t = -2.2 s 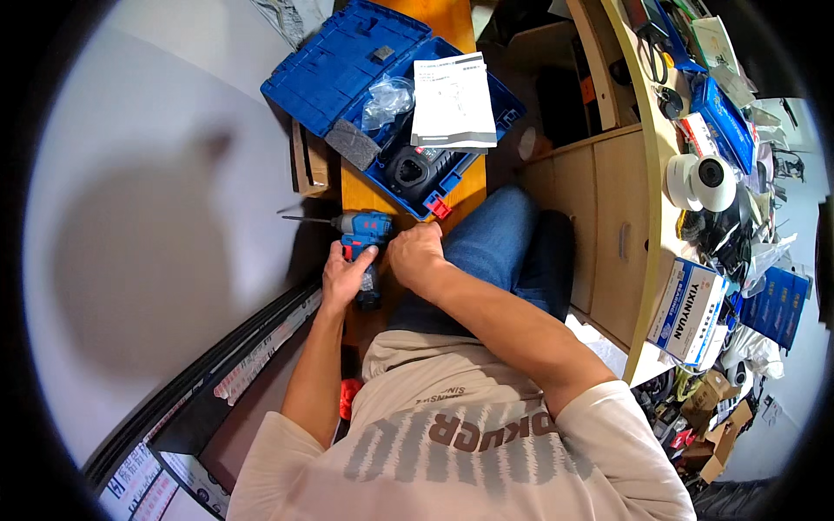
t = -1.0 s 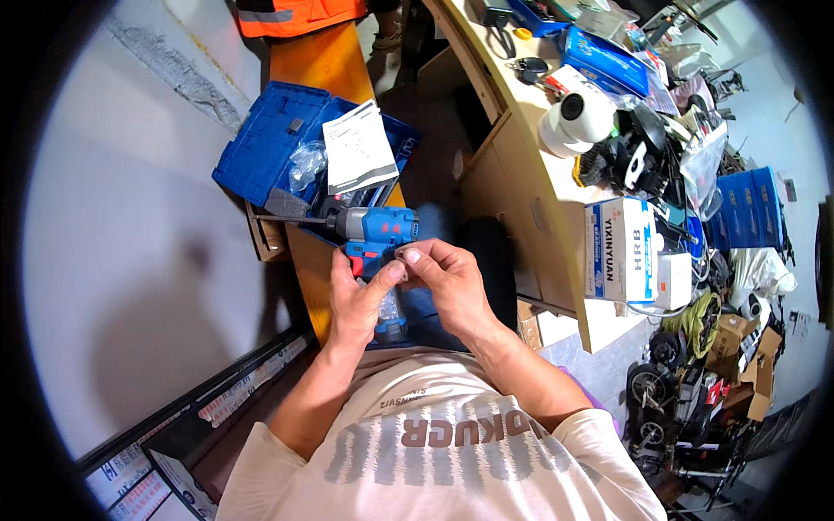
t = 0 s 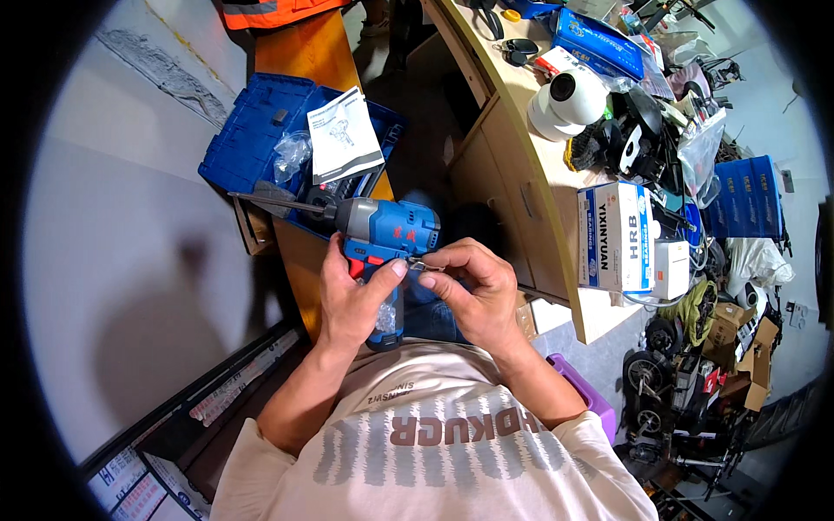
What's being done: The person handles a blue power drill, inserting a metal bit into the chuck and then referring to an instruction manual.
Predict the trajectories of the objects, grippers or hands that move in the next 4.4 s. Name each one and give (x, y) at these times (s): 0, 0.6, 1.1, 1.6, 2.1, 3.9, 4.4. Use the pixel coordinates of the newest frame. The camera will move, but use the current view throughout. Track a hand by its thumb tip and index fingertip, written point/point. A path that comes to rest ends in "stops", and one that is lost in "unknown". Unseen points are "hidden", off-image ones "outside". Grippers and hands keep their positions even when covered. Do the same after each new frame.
blue cordless power drill: (386, 240) (390, 247) (402, 256) (403, 254) (400, 253) (398, 255) (405, 263)
small metal belt clip: (421, 266) (411, 272) (429, 282) (430, 281) (431, 279) (417, 279) (423, 283)
small clear plastic bag: (386, 317) (384, 322) (392, 331) (399, 332) (397, 330) (393, 327) (385, 326)
left hand: (401, 263)/(379, 229) (400, 269)/(387, 236) (413, 278)/(400, 252) (414, 283)/(393, 248) (409, 284)/(386, 241) (405, 276)/(391, 250) (407, 277)/(402, 263)
right hand: (424, 279)/(430, 266) (421, 289)/(428, 273) (439, 295)/(452, 282) (444, 285)/(452, 277) (445, 282)/(451, 277) (431, 283)/(438, 280) (471, 284)/(461, 278)

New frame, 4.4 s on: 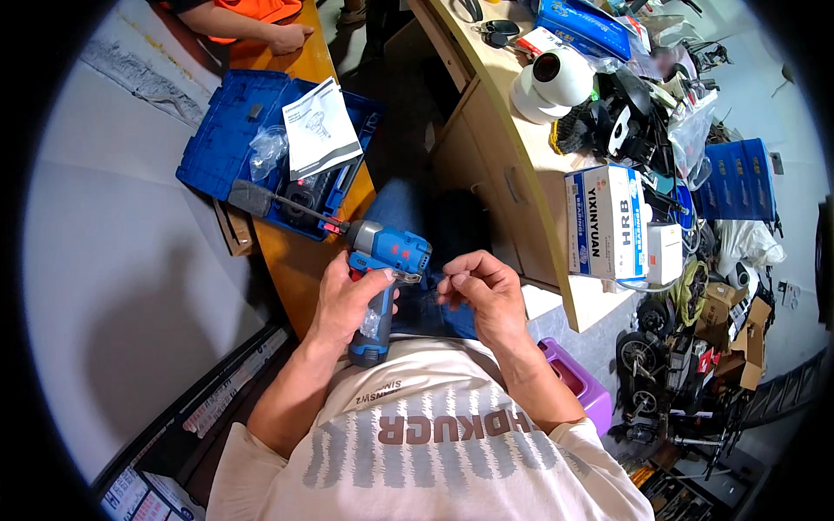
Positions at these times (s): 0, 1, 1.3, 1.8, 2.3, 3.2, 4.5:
blue cordless power drill: (387, 257) (382, 245) (445, 291) (693, 397) (584, 388) (544, 381) (434, 299)
small metal belt clip: (407, 276) (382, 247) hidden hidden hidden (549, 413) (483, 316)
small clear plastic bag: (370, 323) (347, 297) (365, 329) (648, 380) (603, 400) (470, 435) (379, 331)
left hand: (389, 271)/(384, 257) (362, 245)/(380, 253) (393, 259)/(447, 295) (685, 363)/(675, 399) (585, 375)/(572, 389) (534, 402)/(545, 335) (419, 311)/(408, 291)
right hand: (456, 275)/(446, 269) (441, 268)/(444, 273) (462, 290)/(461, 299) (603, 407)/(598, 404) (604, 394)/(597, 397) (567, 428)/(583, 430) (504, 321)/(489, 319)

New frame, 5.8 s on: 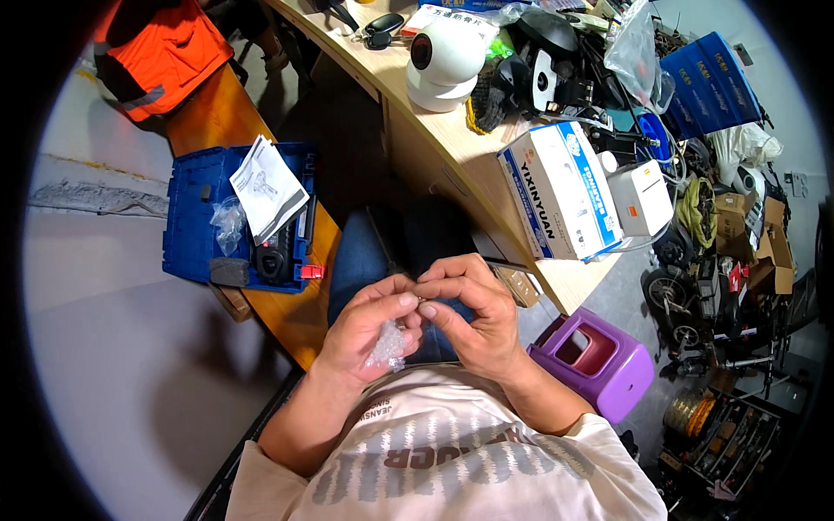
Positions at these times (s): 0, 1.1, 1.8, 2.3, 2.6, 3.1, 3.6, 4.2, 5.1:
small metal belt clip: (420, 300) (394, 308) (398, 299) (402, 285) (407, 287) (414, 314) (425, 324) (435, 339) (448, 339)
small clear plastic bag: (387, 345) (390, 345) (406, 346) (392, 332) (396, 343) (390, 350) (401, 361) (408, 376) (437, 394)
left hand: (404, 297)/(415, 295) (396, 310)/(408, 292) (400, 307)/(405, 286) (396, 293)/(402, 269) (401, 296)/(414, 267) (404, 302)/(421, 292) (423, 304)/(431, 306) (435, 307)/(434, 319) (443, 348)/(445, 336)
right hand: (427, 307)/(427, 293) (430, 304)/(429, 297) (424, 325)/(425, 315) (423, 321)/(425, 310) (427, 315)/(429, 303) (437, 313)/(439, 302) (445, 326)/(449, 316) (449, 348)/(455, 334) (453, 357)/(463, 345)

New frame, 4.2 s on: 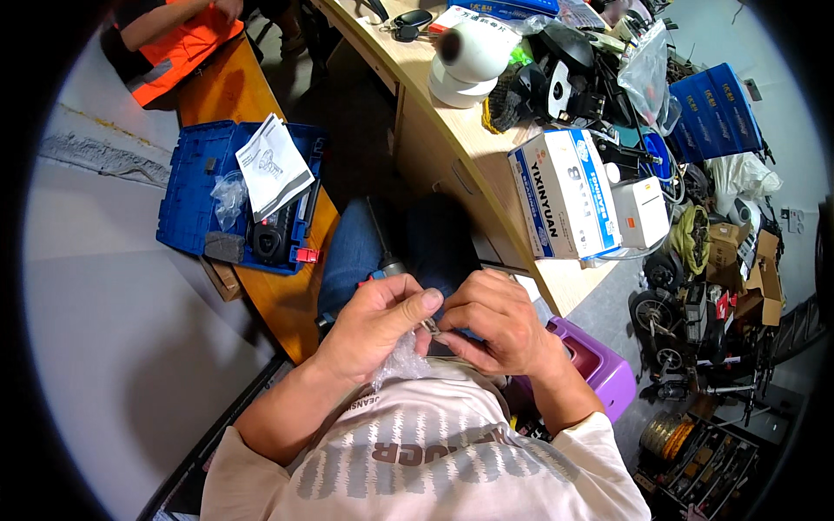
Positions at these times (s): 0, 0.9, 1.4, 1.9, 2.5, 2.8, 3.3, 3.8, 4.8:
small metal belt clip: (431, 327) (446, 326) (446, 328) (458, 343) (436, 314) (433, 304) (430, 283) (413, 270) hidden
small clear plastic bag: (401, 362) (431, 381) (432, 384) (442, 387) (423, 365) (430, 353) (428, 331) (421, 310) hidden
left hand: (435, 294)/(432, 307) (441, 334)/(444, 324) (444, 338)/(445, 326) (447, 349)/(452, 337) (431, 321)/(436, 310) (428, 313)/(431, 303) (423, 296)/(423, 286) (413, 278)/(404, 274) (423, 263)/(420, 261)
right hand: (445, 337)/(453, 323) (450, 345)/(461, 333) (447, 352)/(459, 338) (457, 357)/(462, 344) (447, 331)/(448, 324) (443, 323)/(442, 316) (433, 303)/(433, 299) (419, 275)/(423, 276) (432, 262)/(433, 268)

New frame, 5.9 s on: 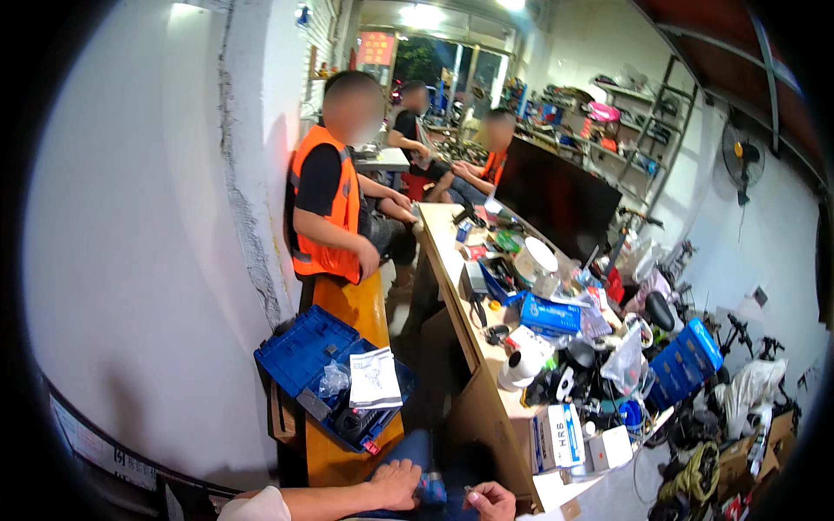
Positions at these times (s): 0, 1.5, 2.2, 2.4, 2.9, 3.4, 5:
blue cordless power drill: (430, 488) hidden (632, 520) (702, 468) (751, 366) (717, 292) (581, 143)
small metal belt clip: (469, 491) (732, 430) (763, 410) (743, 421) (742, 366) (708, 282) (589, 149)
left hand: (417, 499)/(411, 476) (398, 497)/(387, 498) outside (692, 484)/(680, 480) (749, 378)/(737, 384) (715, 306)/(708, 308) (590, 151)/(582, 157)
right hand: (470, 494)/(472, 495) (738, 432)/(731, 436) (767, 410)/(763, 414) (746, 421)/(743, 424) (744, 367)/(741, 370) (711, 283)/(710, 283) (591, 150)/(590, 148)

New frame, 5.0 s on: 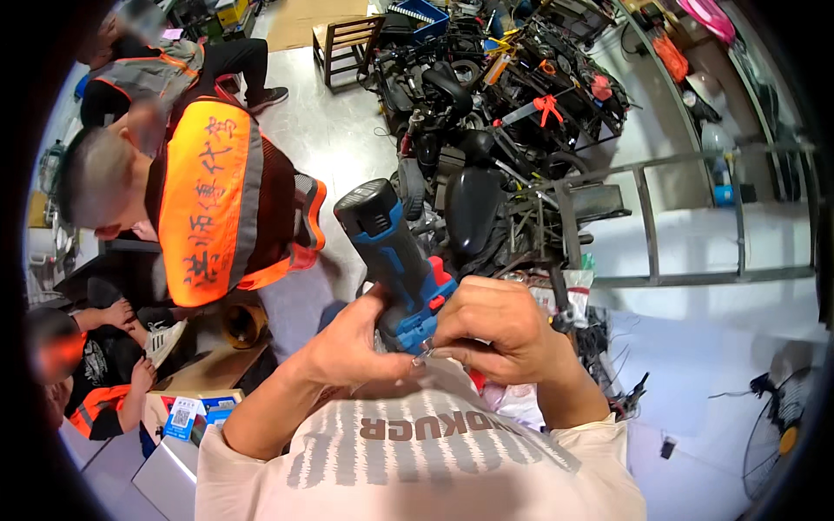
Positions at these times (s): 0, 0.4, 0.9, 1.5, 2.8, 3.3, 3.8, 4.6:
blue cordless power drill: (407, 287) (377, 117) (322, 38) outside outside outside outside outside
small metal belt clip: (425, 350) (386, 172) (335, 59) outside outside outside outside hidden
left hand: (422, 364)/(426, 272) (396, 183)/(401, 113) (341, 54)/(339, 30) outside outside outside outside outside
right hand: (441, 355)/(444, 343) (407, 165)/(407, 150) (348, 51)/(352, 45) outside outside outside outside outside

